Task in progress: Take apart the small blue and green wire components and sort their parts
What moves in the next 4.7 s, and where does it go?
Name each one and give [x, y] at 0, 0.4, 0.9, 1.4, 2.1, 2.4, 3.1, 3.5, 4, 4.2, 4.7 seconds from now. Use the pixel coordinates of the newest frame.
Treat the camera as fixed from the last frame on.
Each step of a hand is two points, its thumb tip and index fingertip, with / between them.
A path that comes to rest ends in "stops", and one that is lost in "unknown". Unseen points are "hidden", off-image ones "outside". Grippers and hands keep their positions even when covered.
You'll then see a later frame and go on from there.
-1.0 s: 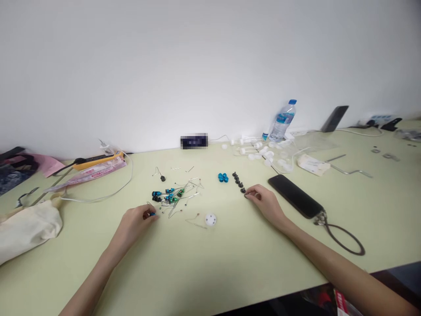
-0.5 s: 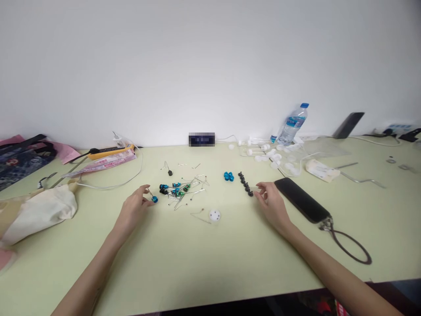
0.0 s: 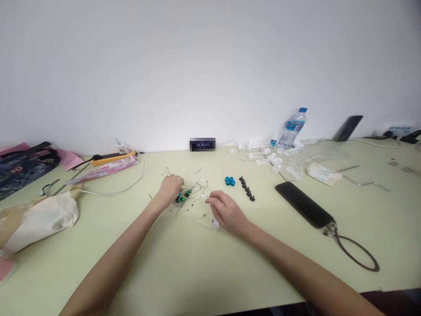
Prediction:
blue wired component: [190, 193] [202, 197] [220, 201] [223, 206] [218, 198] [219, 200] [218, 199] [218, 199] [217, 197] [217, 199] [216, 195]
small black cap: hidden hidden hidden [231, 208] [224, 198] [225, 200] [223, 199] [223, 200] [222, 199] [222, 201] [221, 197]
left hand: [181, 185]/[183, 188] [180, 183]/[182, 187] [220, 197]/[220, 196] [222, 210]/[222, 210] [217, 196]/[217, 198] [218, 197]/[218, 199] [214, 193]/[213, 200] stops
right hand: [215, 205]/[207, 204] [222, 201]/[215, 201] [227, 192]/[220, 211] [226, 193]/[228, 213] [223, 201]/[222, 200] [228, 193]/[222, 209] [225, 195]/[223, 207] [223, 197]/[221, 207] [219, 204]/[226, 191] [223, 196]/[222, 206] [219, 206]/[222, 192]

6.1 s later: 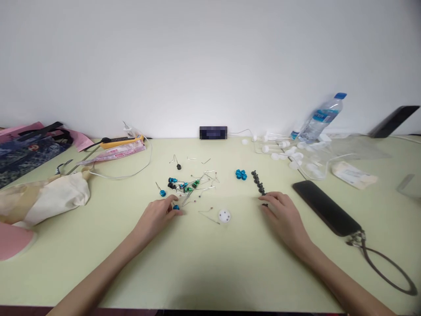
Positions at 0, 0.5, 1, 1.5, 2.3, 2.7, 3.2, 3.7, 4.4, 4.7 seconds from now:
green wired component: [195, 184] [209, 185] [229, 185] [233, 196] [235, 195] [236, 198] [230, 192] [233, 195] [232, 194] [230, 192]
left hand: [181, 212]/[180, 206] [207, 183]/[204, 187] [229, 182]/[228, 184] [239, 202]/[234, 196] [233, 190]/[225, 195] [235, 191]/[227, 197] [232, 185]/[223, 192] stops
right hand: [265, 205]/[260, 202] [221, 208]/[215, 210] [237, 192]/[221, 198] [239, 191]/[242, 212] [242, 190]/[235, 205] [243, 189]/[235, 206] [233, 202]/[237, 191] [239, 193]/[234, 196] [241, 193]/[236, 192] [238, 198]/[239, 186]

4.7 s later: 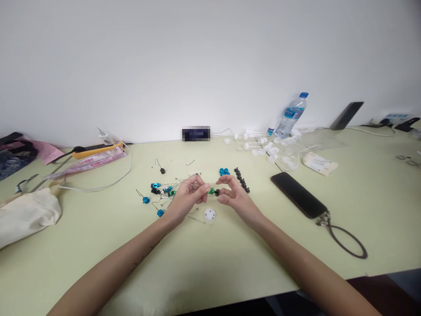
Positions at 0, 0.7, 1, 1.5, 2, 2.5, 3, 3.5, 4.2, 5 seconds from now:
green wired component: [211, 190] [213, 194] [212, 193] [215, 195] [206, 199] [197, 202] [189, 205] stops
small black cap: [217, 192] [218, 196] [219, 196] [220, 196] [226, 190] [250, 209] hidden hidden [253, 198] [253, 198]
left hand: [210, 184]/[204, 191] [212, 186]/[207, 194] [211, 186]/[206, 195] [214, 190]/[207, 195] [207, 197]/[201, 198] [195, 209]/[191, 207] [180, 199]/[179, 190] [159, 181]/[162, 179] [174, 187]/[172, 191] [172, 181]/[170, 187]
right hand: [218, 195]/[220, 183] [219, 188]/[216, 202] [219, 197]/[216, 198] [225, 185]/[215, 199] [231, 186]/[228, 188] [255, 208]/[253, 212] [250, 196]/[248, 197] [234, 197]/[233, 189] [218, 202]/[212, 199] [219, 202]/[213, 198]

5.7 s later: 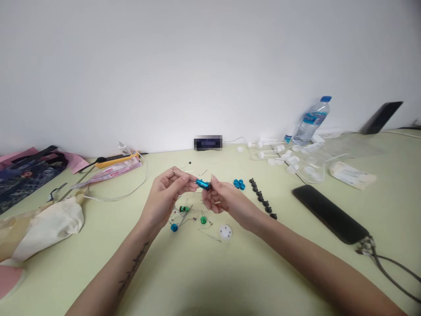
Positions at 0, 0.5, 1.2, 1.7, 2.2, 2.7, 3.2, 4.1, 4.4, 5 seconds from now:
blue wired component: [203, 184] [210, 190] [205, 185] stops
left hand: [190, 176]/[192, 180] [207, 193]/[207, 189] [202, 184]/[200, 188] [204, 185]/[201, 188] [204, 186]/[202, 189] [202, 183]/[200, 189] [201, 181]/[198, 189] [200, 181]/[197, 190] [200, 181]/[198, 189] [209, 191]/[208, 185]
right hand: [210, 176]/[205, 200] [214, 179]/[226, 200] [210, 185]/[209, 179] [215, 181]/[213, 192] [210, 188]/[211, 193] [209, 196]/[210, 183] [209, 186]/[207, 191] [211, 183]/[205, 198] [212, 181]/[205, 193] [212, 182]/[211, 194]

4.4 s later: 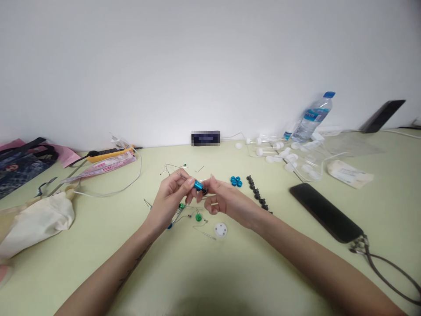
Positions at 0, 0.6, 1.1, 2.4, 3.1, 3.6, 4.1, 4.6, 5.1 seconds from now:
left hand: [195, 179]/[193, 187] [204, 190]/[203, 183] [201, 184]/[201, 184] [200, 185]/[202, 183] [198, 180]/[195, 186] [200, 181]/[193, 195] [202, 185]/[198, 190] [200, 182]/[187, 200] [199, 183]/[197, 193]
right hand: [208, 179]/[200, 191] [208, 180]/[206, 193] [209, 178]/[205, 198] [209, 182]/[207, 196] [204, 188]/[201, 186] [205, 193]/[208, 193] [209, 180]/[206, 200] [210, 197]/[206, 207] [207, 187]/[204, 191]

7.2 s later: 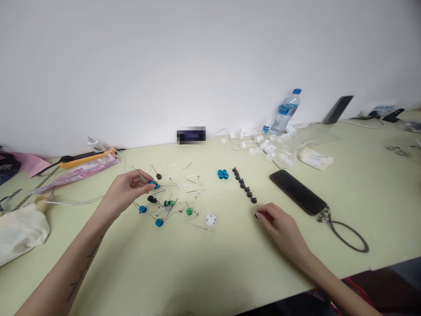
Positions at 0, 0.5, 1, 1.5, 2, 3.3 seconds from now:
blue wired component: [155, 184] [166, 188] [168, 192] [167, 191] [178, 187] [168, 194]
small black cap: [256, 215] [255, 206] stops
blue wired component: hidden hidden hidden [151, 186] [153, 186] [161, 171]
left hand: [158, 185]/[154, 182] [171, 187]/[167, 187] [164, 188]/[167, 185] [130, 174]/[134, 176] [158, 190]/[161, 187] [157, 168]/[155, 172]
right hand: [259, 215]/[257, 217] [258, 208]/[257, 203] [218, 211]/[211, 203] [168, 189]/[165, 186] [176, 179]/[176, 183] [160, 165]/[169, 179]

